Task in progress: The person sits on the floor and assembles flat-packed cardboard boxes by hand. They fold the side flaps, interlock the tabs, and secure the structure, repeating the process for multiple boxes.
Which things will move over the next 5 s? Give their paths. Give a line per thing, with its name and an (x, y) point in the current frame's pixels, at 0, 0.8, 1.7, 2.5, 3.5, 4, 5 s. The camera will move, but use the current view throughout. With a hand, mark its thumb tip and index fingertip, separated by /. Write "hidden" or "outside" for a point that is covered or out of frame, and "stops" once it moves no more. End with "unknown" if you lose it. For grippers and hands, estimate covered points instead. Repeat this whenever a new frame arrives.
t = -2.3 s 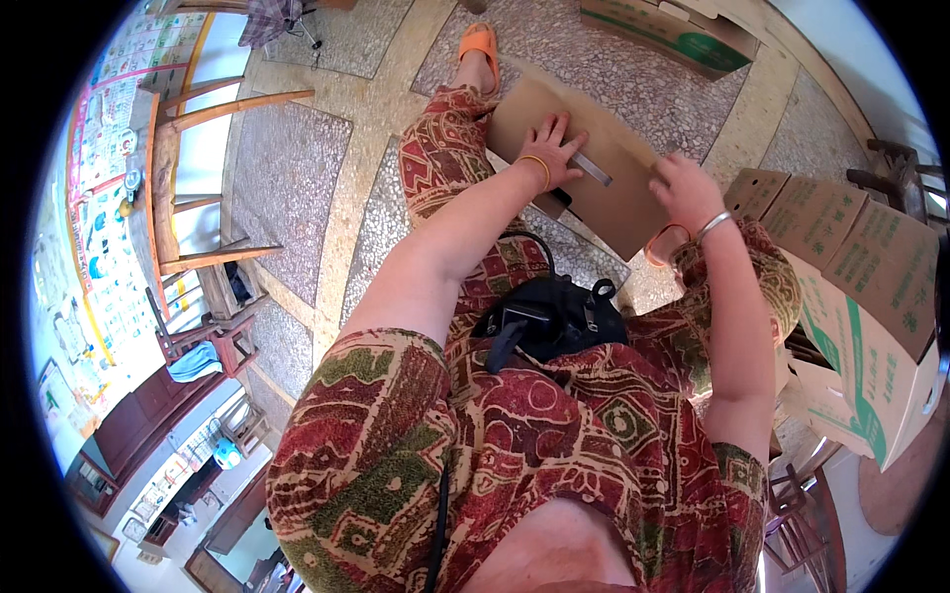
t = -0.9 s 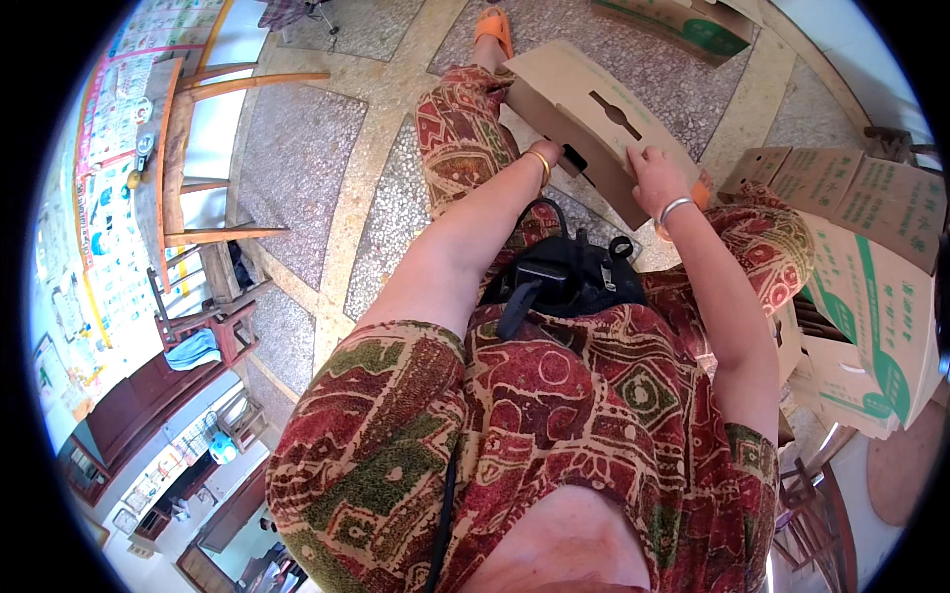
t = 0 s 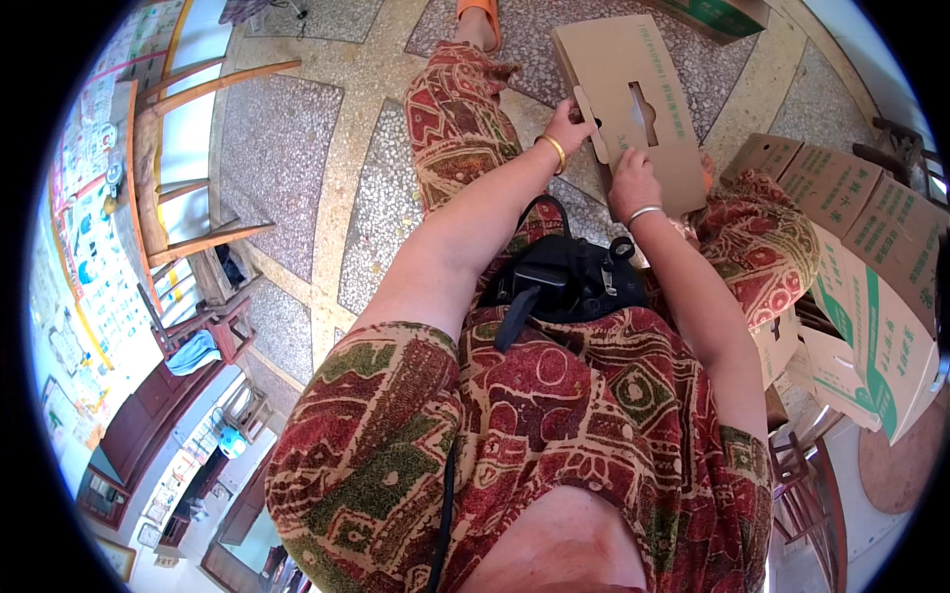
brown cardboard box with green print and plastic handle: (632, 119) (630, 118) (632, 121) (685, 57) (772, 161) (759, 131) (763, 145)
left hand: (596, 121)/(587, 110) (592, 127)/(589, 125) (589, 131)/(583, 125) outside (756, 51)/(756, 35) (758, 75)/(757, 56) (719, 198)/(736, 186)
right hand: (624, 175)/(634, 150) (642, 127)/(649, 126) (638, 132)/(652, 139) (710, 51)/(700, 66) (764, 169)/(738, 166) (761, 164)/(744, 167) (792, 268)/(813, 259)

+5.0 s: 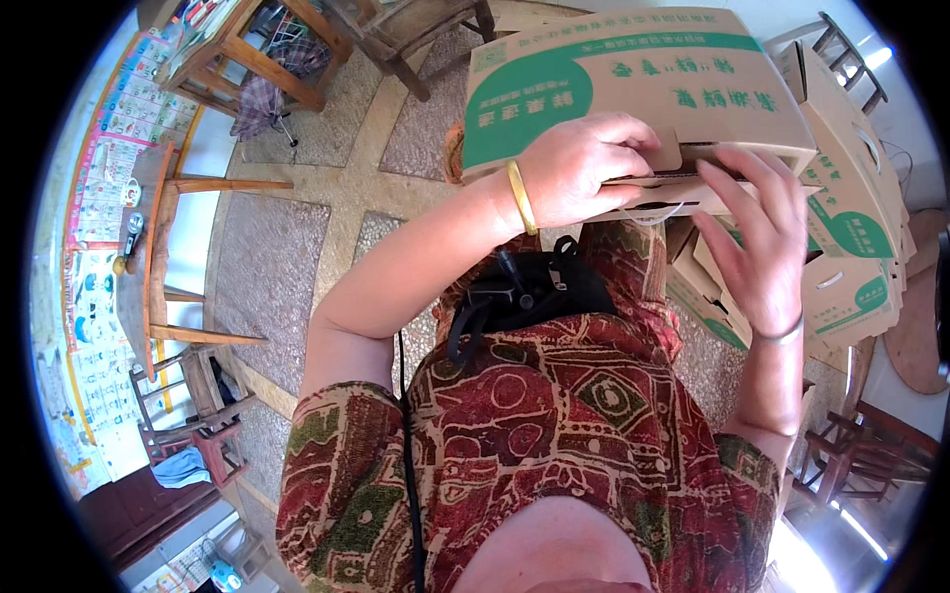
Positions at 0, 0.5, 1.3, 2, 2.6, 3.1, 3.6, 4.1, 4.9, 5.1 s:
brown cardboard box with green print and plastic handle: (638, 126) (644, 124) (633, 182) (630, 191) (627, 190) (625, 186) (622, 181) (621, 172) (625, 129) (630, 132)
left hand: (631, 194)/(639, 176) (608, 143)/(635, 115) (635, 134)/(660, 119) (614, 145)/(653, 126) (604, 110)/(632, 106) (618, 107)/(624, 99) (626, 98)/(609, 90) (647, 71)/(670, 64) (631, 25)/(648, 28) (644, 50)/(647, 36)
right hand: (714, 211)/(720, 184) (686, 205)/(688, 191) (708, 180)/(717, 158) (710, 173)/(722, 162) (699, 141)/(711, 118) (700, 136)/(710, 94) (692, 141)/(687, 122) (685, 106)/(689, 93) (652, 188)/(650, 150) (640, 183)/(642, 154)

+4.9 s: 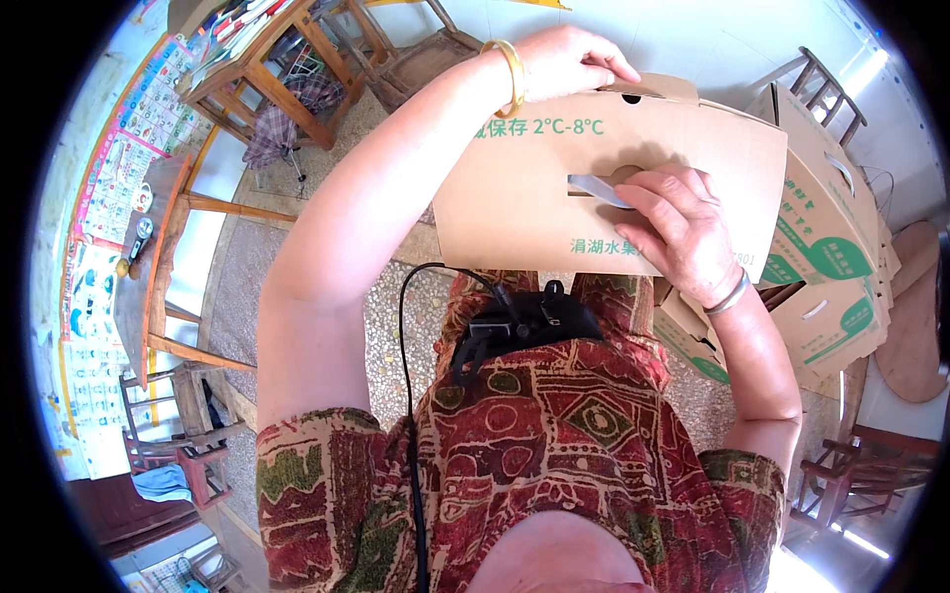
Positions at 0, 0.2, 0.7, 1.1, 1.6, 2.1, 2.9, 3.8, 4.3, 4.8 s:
brown cardboard box with green print and plastic handle: (612, 175) (616, 178) (615, 181) (607, 144) (610, 125) (615, 155) (612, 173) (615, 195) (614, 211) (622, 214)
left hand: (619, 82)/(634, 83) (629, 104)/(633, 91) (637, 109)/(633, 97) (615, 69)/(620, 54) (595, 66)/(600, 41) (625, 76)/(608, 67) (620, 105)/(603, 74) (637, 133)/(619, 93) (626, 148)/(618, 96) (617, 157)/(635, 116)
right hand: (635, 227)/(632, 192) (625, 223)/(625, 196) (621, 222)/(635, 211) (624, 171)/(630, 154) (625, 139)/(630, 124) (643, 191)/(643, 169) (654, 90)/(649, 81) (657, 122)/(653, 111) (657, 138)/(656, 124) (688, 165)/(685, 144)

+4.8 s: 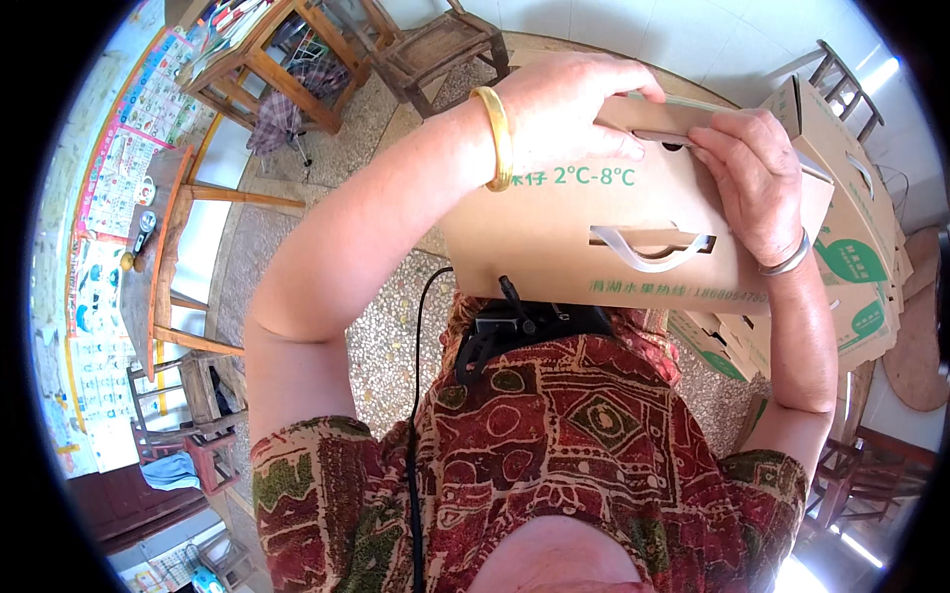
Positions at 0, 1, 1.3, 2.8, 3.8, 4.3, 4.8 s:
brown cardboard box with green print and plastic handle: (635, 208) (645, 236) (652, 231) (617, 164) (697, 228) (707, 305) (699, 331)
left hand: (631, 146)/(650, 101) (632, 190)/(613, 174) (625, 162)/(626, 118) (641, 65)/(639, 61) (757, 161)/(753, 163) (808, 255)/(803, 256) (803, 282)/(805, 279)
right hand: (706, 157)/(704, 134) (719, 259)/(720, 230) (724, 211)/(725, 194) (654, 76)/(664, 77) (779, 169)/(773, 162) (815, 284)/(815, 281) (807, 306)/(807, 307)

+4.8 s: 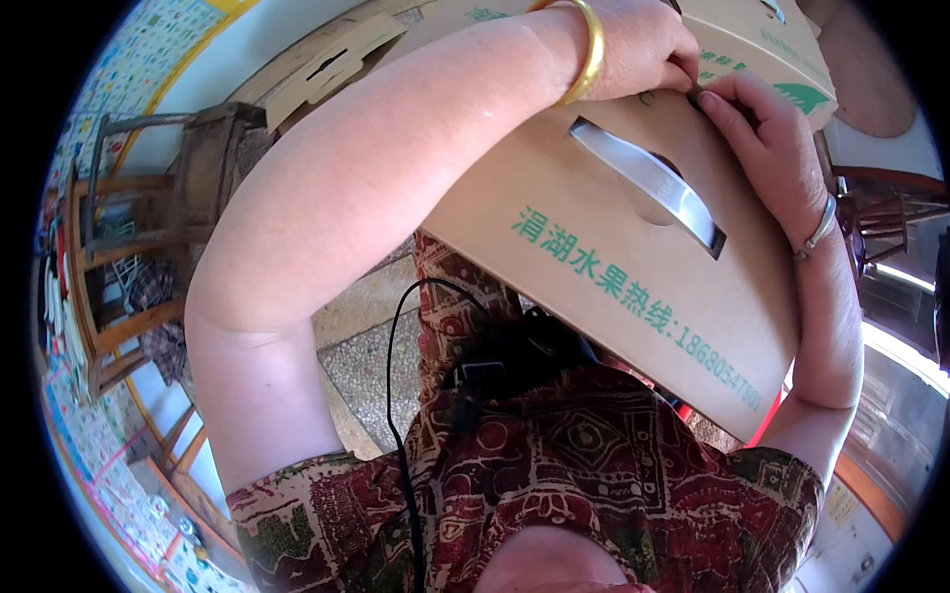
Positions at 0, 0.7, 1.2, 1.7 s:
brown cardboard box with green print and plastic handle: (616, 208) (582, 152) (579, 148) (603, 169)
left hand: (687, 73)/(686, 67) (625, 47)/(634, 40) (621, 46)/(625, 43) (650, 68)/(657, 63)
right hand: (712, 94)/(711, 92) (658, 55)/(657, 57) (649, 59)/(648, 55) (678, 83)/(674, 74)

